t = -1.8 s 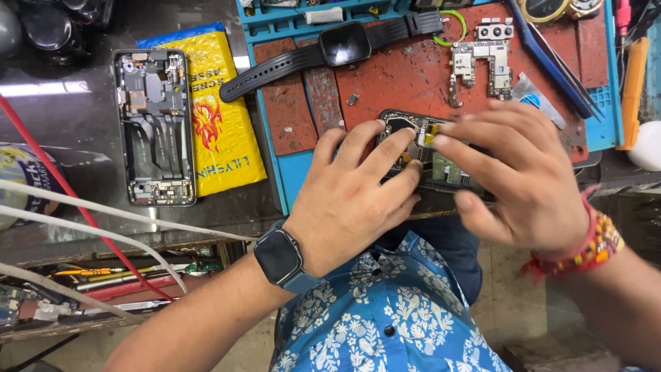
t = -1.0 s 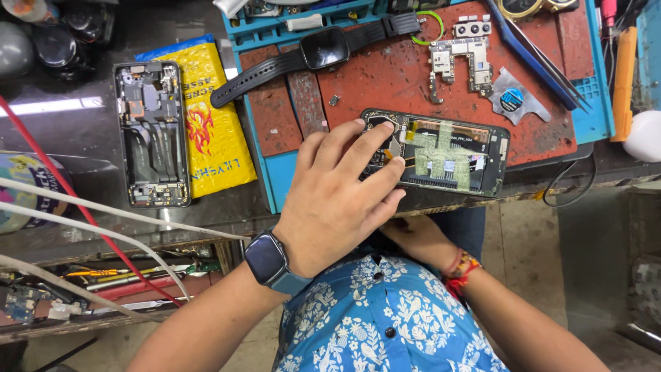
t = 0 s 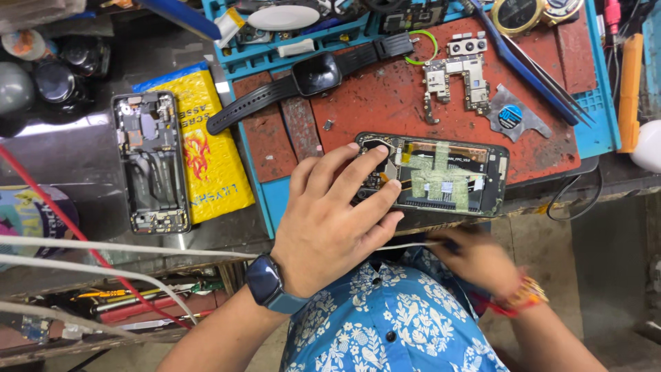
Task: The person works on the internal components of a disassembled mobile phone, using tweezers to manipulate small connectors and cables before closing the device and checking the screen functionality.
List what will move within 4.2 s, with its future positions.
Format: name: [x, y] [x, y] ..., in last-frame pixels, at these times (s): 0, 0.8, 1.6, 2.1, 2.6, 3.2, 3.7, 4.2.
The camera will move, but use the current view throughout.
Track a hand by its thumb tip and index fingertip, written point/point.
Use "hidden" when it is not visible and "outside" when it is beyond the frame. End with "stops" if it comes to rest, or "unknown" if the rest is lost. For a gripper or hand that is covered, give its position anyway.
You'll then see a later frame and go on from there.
white charging cable: [222, 254] [253, 250] [259, 245] [257, 243] [260, 243] [252, 246] [238, 248] [238, 248]
right hand: [431, 248]/[432, 235] [600, 279]/[603, 272] [527, 203]/[530, 183] [523, 193]/[522, 174] [517, 192]/[518, 173] [517, 189]/[517, 174] [474, 221]/[469, 200] [485, 214]/[466, 195]

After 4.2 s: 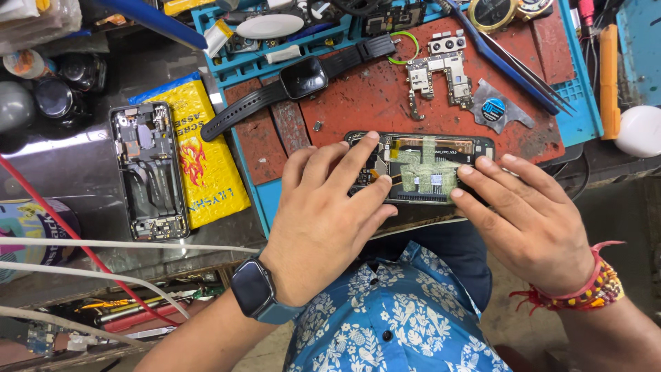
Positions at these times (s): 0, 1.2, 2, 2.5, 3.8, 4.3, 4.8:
opened phone with green tape: [417, 169] [444, 131] [431, 156] [422, 170] stops
left hand: [389, 215]/[384, 184] [421, 140]/[402, 133] [412, 193]/[395, 163] [391, 215]/[388, 186] [389, 224]/[386, 184] stops
right hand: [477, 206]/[457, 188] [508, 146]/[495, 120] [491, 184]/[486, 164] [465, 206]/[461, 196] [465, 202]/[459, 192] stops

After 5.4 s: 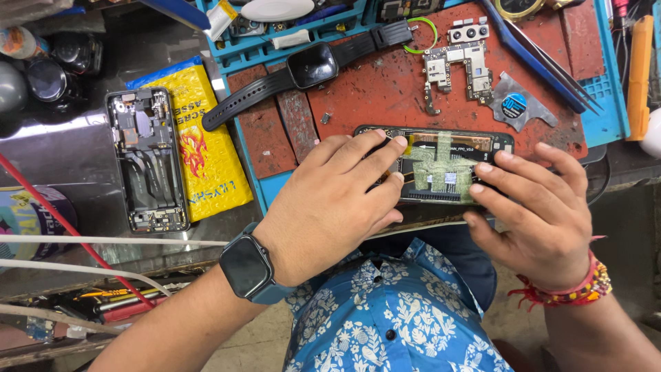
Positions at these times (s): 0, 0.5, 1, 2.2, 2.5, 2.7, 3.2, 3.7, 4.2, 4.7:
opened phone with green tape: [435, 165] [435, 166] [436, 166] [433, 169] [434, 167] [434, 167] [437, 161] [460, 137] [467, 123] [466, 121]
left hand: [393, 224]/[392, 181] [396, 224]/[395, 181] [398, 223]/[394, 182] [403, 219]/[391, 187] [404, 218]/[391, 186] [404, 219]/[393, 185] [413, 208]/[397, 178] [436, 153]/[413, 142] [451, 120]/[400, 126] [450, 124]/[394, 134]
right hand: [467, 207]/[476, 188] [441, 221]/[460, 151] [439, 215]/[472, 144] [445, 216]/[482, 143] [444, 215]/[481, 144] [444, 215]/[480, 145] [455, 211]/[481, 137] [499, 157]/[493, 123] [512, 117]/[501, 114] [510, 118]/[505, 117]

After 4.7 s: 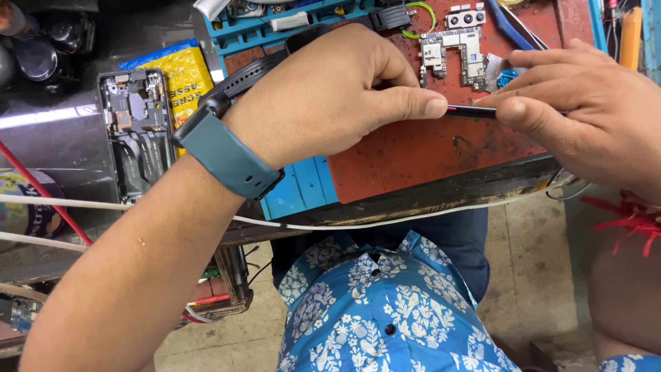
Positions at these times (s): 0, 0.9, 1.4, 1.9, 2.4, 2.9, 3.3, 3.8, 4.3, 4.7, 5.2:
left hand: [445, 109]/[390, 122] [443, 122]/[407, 121] [446, 111]/[410, 109] [451, 108]/[397, 112] [449, 105]/[399, 109] stops
right hand: [503, 108]/[499, 110] [499, 121]/[489, 104] [504, 121]/[461, 106] [512, 122]/[456, 103] [508, 122]/[455, 104] stops

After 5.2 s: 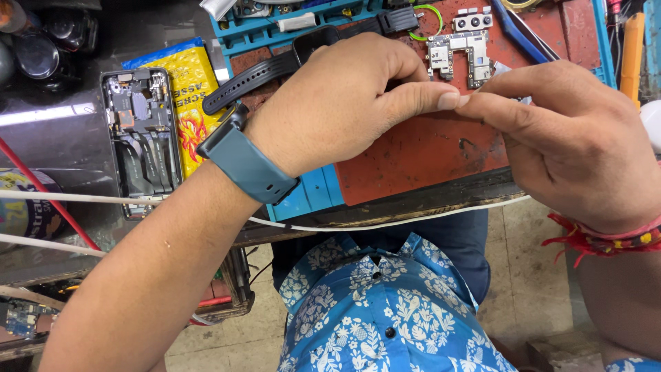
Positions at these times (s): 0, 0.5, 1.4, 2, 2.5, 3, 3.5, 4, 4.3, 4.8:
opened phone with green tape: [462, 104] [460, 105] [463, 118] [437, 151] [436, 151] [440, 151] [438, 151] [437, 150] stops
metal tweezers: [539, 38] [539, 38] [539, 38] [539, 38] [539, 38] [539, 38] [539, 38] [539, 38] [537, 7] [503, 19]
left hand: [457, 102]/[410, 107] [456, 102]/[407, 108] [450, 125]/[414, 117] [416, 202]/[408, 163] [407, 198]/[400, 167] [412, 203]/[403, 163] [412, 199]/[403, 164] [412, 197]/[402, 160] stops
right hand: [511, 120]/[464, 103] [510, 120]/[464, 103] [490, 126]/[476, 102] [452, 186]/[448, 170] [448, 191]/[438, 177] [447, 188]/[438, 178] [466, 182]/[465, 170] [633, 132]/[627, 120] [583, 88]/[586, 67] [598, 101]/[605, 80]

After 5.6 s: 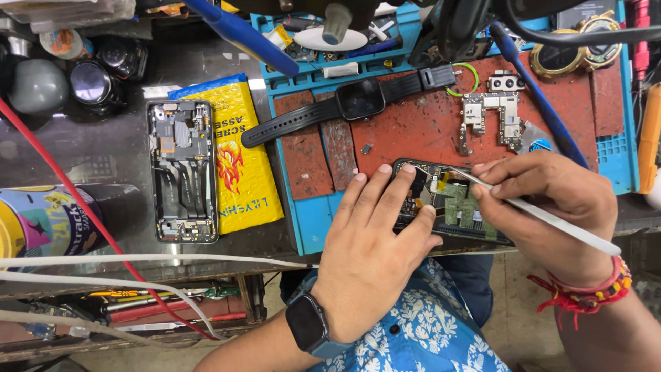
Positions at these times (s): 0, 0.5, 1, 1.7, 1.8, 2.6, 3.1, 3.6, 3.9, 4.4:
metal tweezers: [537, 212] [513, 215] [510, 217] [502, 210] [487, 207] [481, 202] [490, 189] [484, 182] [484, 183] [480, 198]
right hand: [478, 196]/[498, 197] [460, 196]/[480, 197] [457, 194]/[475, 195] [449, 189]/[465, 187] [442, 188]/[456, 185] [435, 189]/[447, 184] [437, 183]/[448, 178] [437, 186]/[444, 180] [436, 182]/[446, 177] [432, 182]/[446, 179]

